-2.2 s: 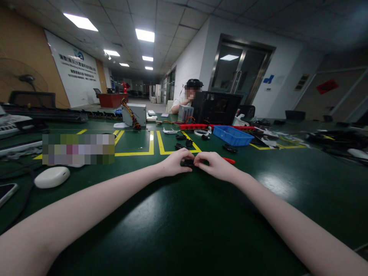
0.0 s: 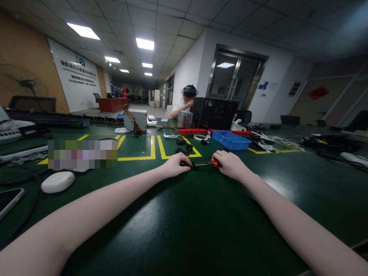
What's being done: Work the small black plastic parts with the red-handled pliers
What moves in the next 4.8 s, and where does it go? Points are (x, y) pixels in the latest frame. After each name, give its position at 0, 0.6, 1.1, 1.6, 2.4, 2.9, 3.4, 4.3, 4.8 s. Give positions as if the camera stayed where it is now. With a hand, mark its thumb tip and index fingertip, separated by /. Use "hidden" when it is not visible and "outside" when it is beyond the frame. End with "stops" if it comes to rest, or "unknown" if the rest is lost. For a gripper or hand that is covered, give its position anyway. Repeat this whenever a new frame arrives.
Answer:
right hand: (218, 164)/(213, 161) (212, 166)/(209, 163) (211, 166)/(207, 159) (209, 166)/(209, 163) (204, 165)/(208, 160) (202, 168)/(207, 162) (202, 167)/(209, 164) (201, 170)/(209, 167) (202, 169)/(209, 167)

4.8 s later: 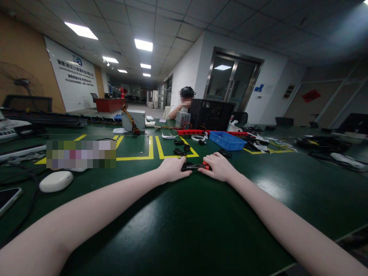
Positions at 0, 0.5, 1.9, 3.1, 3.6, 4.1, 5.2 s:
left hand: (191, 172)/(184, 165) (193, 173)/(181, 169) (194, 177)/(196, 163) (195, 176)/(194, 164) (195, 174)/(194, 165) (196, 174)/(194, 166) (196, 176)/(195, 161)

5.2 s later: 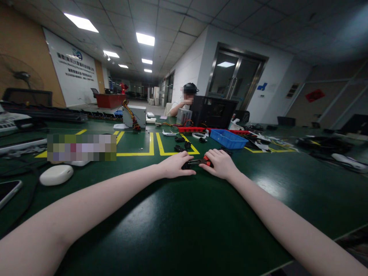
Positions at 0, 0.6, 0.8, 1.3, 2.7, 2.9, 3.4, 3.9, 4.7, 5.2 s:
red-handled pliers: (205, 161) (205, 162) (206, 162) (206, 164) (215, 160) (215, 160) (218, 160) (210, 159) (208, 161) (208, 162)
small black plastic part: (187, 166) (186, 166) (187, 166) (186, 167) (183, 161) (182, 159) (186, 161) stops
left hand: (196, 173)/(196, 158) (196, 175)/(194, 159) (196, 174)/(194, 160) (195, 176)/(193, 162) (188, 164)/(191, 161) (186, 163)/(189, 160) (187, 165)/(189, 163) (188, 166)/(191, 164) stops
right hand: (200, 164)/(206, 160) (199, 165)/(206, 161) (199, 165)/(206, 162) (199, 167)/(206, 166) (213, 165)/(216, 159) (221, 167)/(219, 158) (224, 162)/(224, 158) (214, 163)/(213, 154) (211, 164)/(211, 156) (211, 165)/(212, 158)

